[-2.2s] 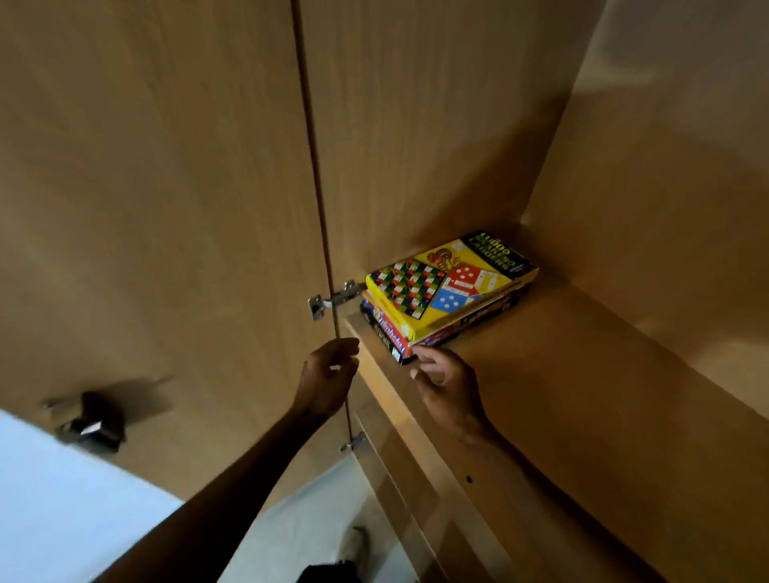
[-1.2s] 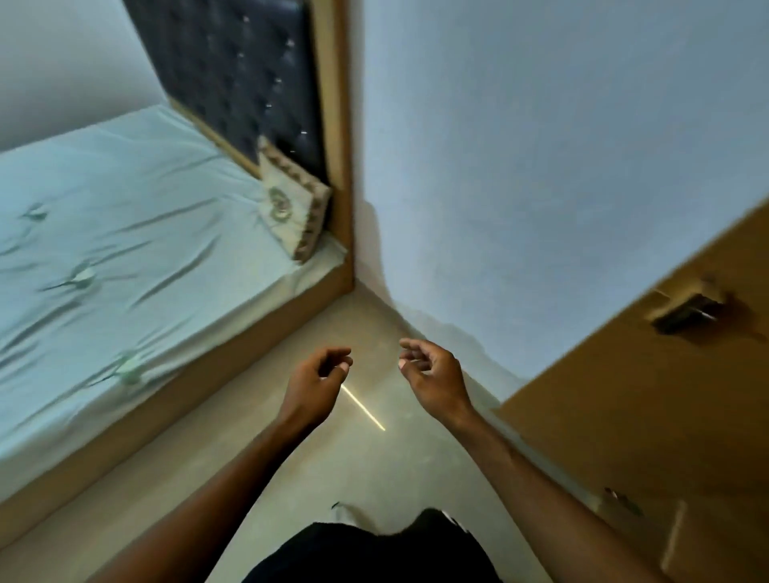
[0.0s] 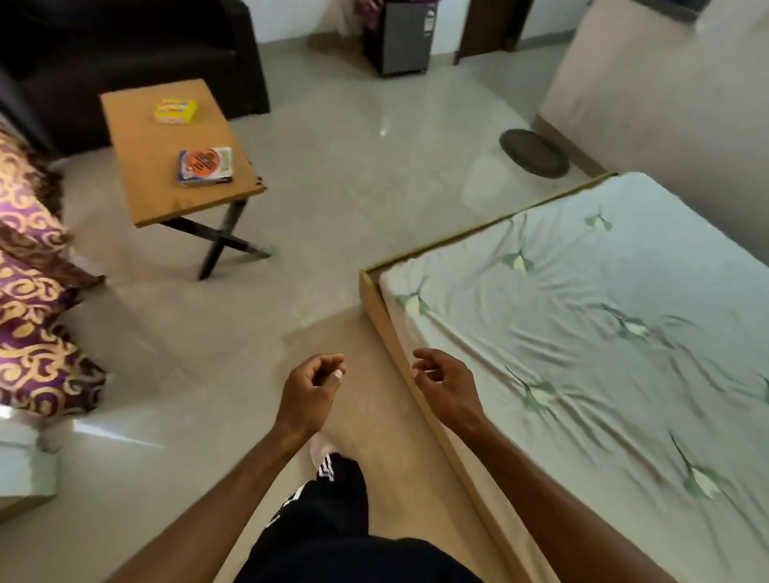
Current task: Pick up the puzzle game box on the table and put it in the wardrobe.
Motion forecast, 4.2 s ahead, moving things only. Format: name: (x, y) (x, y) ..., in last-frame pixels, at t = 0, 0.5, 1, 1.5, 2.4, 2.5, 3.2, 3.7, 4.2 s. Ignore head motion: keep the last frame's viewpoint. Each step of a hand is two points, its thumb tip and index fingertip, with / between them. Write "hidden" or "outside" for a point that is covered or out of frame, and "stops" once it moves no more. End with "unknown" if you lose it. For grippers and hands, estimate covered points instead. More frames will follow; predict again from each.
Brainvita puzzle game box: (205, 165) (205, 165) (205, 165) (205, 165) (210, 161) (207, 156) (172, 142) (138, 279) (179, 538)
left hand: (338, 376)/(345, 363) (241, 201)/(244, 191) (195, 128)/(197, 125) (177, 140)/(181, 142) (189, 157)/(191, 160) (187, 154)/(187, 157) (169, 149)/(148, 150) (168, 292)/(141, 319) (238, 514)/(250, 577)
right hand: (416, 371)/(413, 352) (296, 185)/(293, 178) (234, 111)/(232, 111) (207, 142)/(207, 145) (222, 153)/(225, 154) (221, 149)/(222, 148) (190, 119)/(179, 118) (136, 234)/(111, 242) (122, 487)/(100, 525)

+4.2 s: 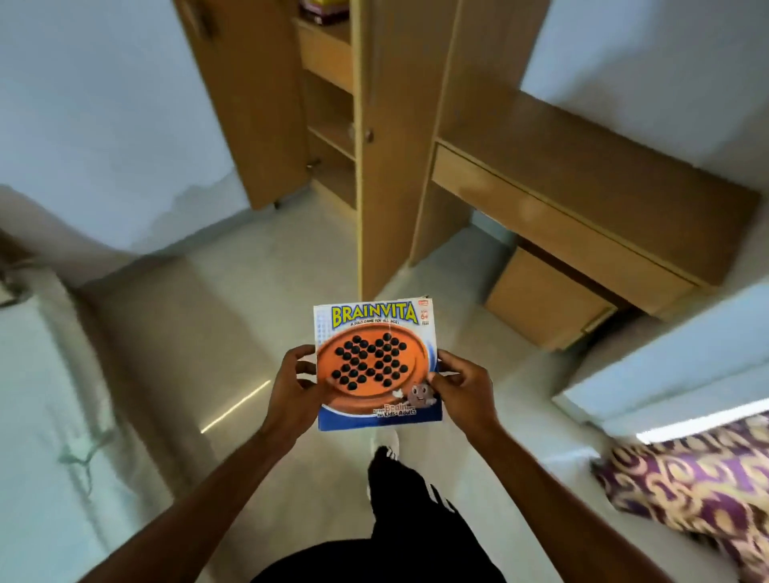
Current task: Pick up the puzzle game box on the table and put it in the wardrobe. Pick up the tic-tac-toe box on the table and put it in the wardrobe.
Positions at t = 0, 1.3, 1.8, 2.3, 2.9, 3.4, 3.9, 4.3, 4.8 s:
Brainvita puzzle game box: (377, 363) (228, 97) (296, 37) outside outside outside outside hidden hidden
left hand: (337, 383)/(316, 354) (196, 95)/(189, 87) (271, 35)/(267, 25) outside outside outside (272, 27)/(271, 24) (196, 53)/(193, 46) (102, 144)/(88, 136)
right hand: (432, 378)/(428, 355) (252, 95)/(263, 93) (315, 36)/(320, 32) outside outside outside (296, 14)/(293, 13) (219, 36)/(212, 37) (107, 116)/(95, 117)

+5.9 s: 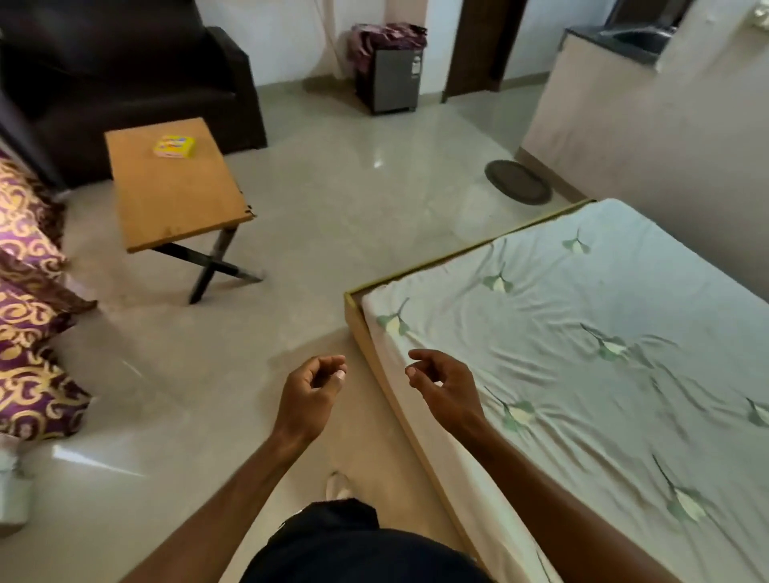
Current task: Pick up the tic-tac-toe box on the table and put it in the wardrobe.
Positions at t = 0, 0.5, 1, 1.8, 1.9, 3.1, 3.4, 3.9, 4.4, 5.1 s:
yellow tic-tac-toe box: (174, 147) (174, 147) (174, 147) (174, 147) (174, 147) (161, 120) (162, 129) (178, 174) (148, 263) outside
left hand: (341, 374)/(345, 363) (264, 231)/(266, 221) (222, 138)/(222, 133) (168, 97)/(166, 91) (165, 107)/(165, 105) (160, 119)/(154, 124) (168, 123)/(160, 129) (199, 166)/(197, 172) (177, 245)/(175, 256) (286, 534)/(304, 565)
right hand: (410, 372)/(409, 356) (311, 217)/(309, 211) (257, 124)/(255, 122) (187, 90)/(186, 91) (184, 100)/(184, 101) (169, 105)/(160, 104) (174, 112)/(162, 112) (185, 151)/(170, 150) (139, 234)/(129, 244) (207, 549)/outside

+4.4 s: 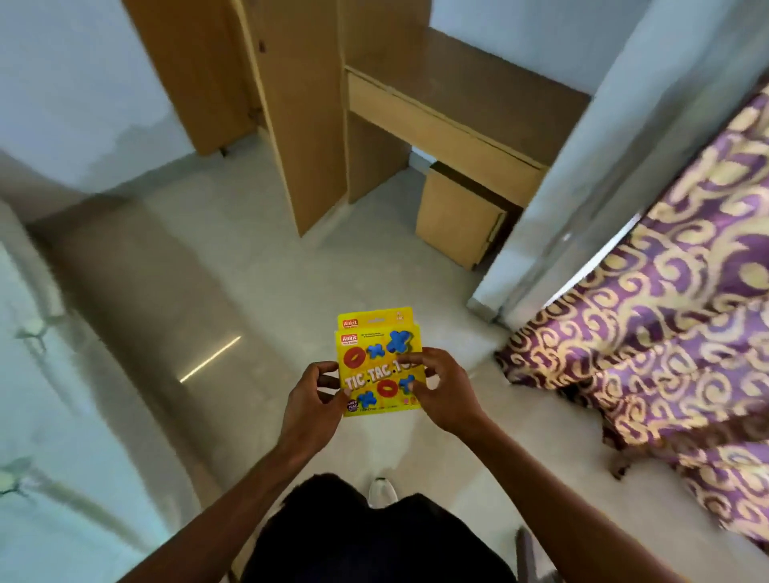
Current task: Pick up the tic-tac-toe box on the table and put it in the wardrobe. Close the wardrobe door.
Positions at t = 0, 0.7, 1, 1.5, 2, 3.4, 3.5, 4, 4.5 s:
yellow tic-tac-toe box: (380, 363) (164, 193) (122, 146) (90, 63) (144, 3) outside stops
left hand: (350, 387)/(339, 368) (135, 203)/(123, 197) (95, 157)/(78, 133) (67, 68)/(61, 47) outside outside outside outside outside
right hand: (414, 390)/(399, 361) (188, 195)/(165, 174) (143, 146)/(126, 129) (107, 61)/(95, 47) (151, 4)/outside outside outside outside outside

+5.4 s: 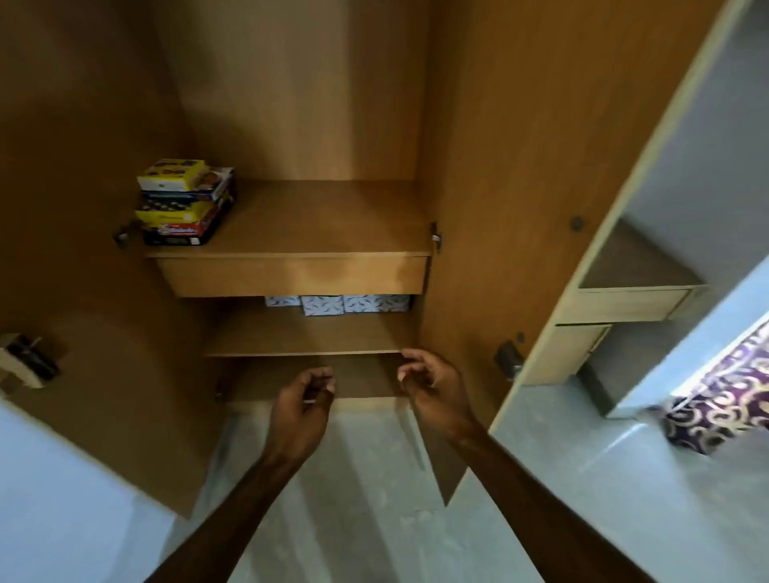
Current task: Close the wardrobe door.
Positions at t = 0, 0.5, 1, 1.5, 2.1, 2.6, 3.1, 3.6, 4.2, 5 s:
right wooden wardrobe door with keyhole: (553, 204) (553, 204) (517, 209) (390, 157) (361, 128) (362, 114) stops
left wooden wardrobe door with latch: (78, 264) (78, 264) (78, 264) (78, 264) (78, 264) (78, 264) (78, 264) (78, 264) outside (25, 133)
left hand: (331, 384)/(335, 370) (561, 329)/(551, 300) (521, 336)/(524, 301) (320, 293)/(319, 258) (262, 235)/(263, 203) (276, 201)/(271, 175) (261, 220)/(259, 200) (125, 301)/(113, 283) outside (116, 236)/(119, 222)
right hand: (402, 377)/(401, 355) (586, 312)/(579, 284) (531, 314)/(516, 285) (346, 272)/(346, 265) (282, 216)/(289, 219) (283, 195)/(285, 196) (286, 203)/(284, 199) (160, 272)/(158, 271) outside (146, 266)/(158, 250)

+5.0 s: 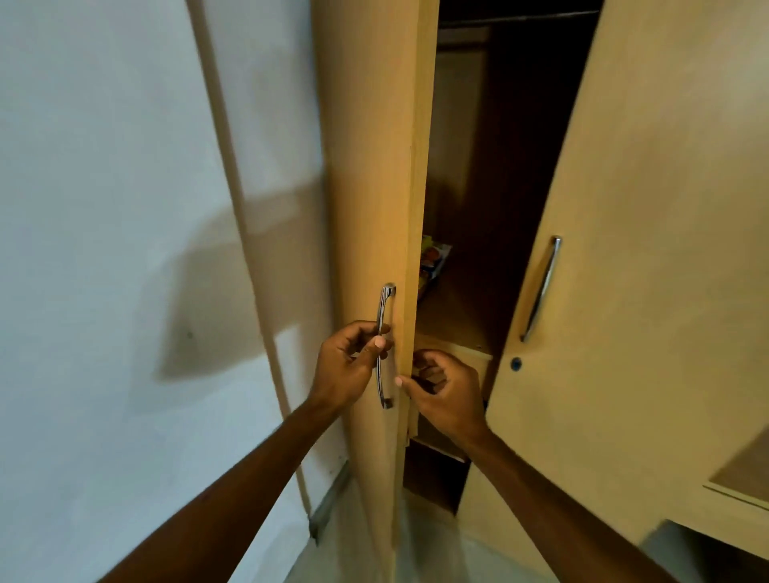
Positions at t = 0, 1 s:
left wooden wardrobe door with latch: (379, 252) (407, 212)
left hand: (381, 338)/(390, 327) (503, 284)/(507, 277)
right hand: (395, 378)/(408, 358) (520, 286)/(570, 249)

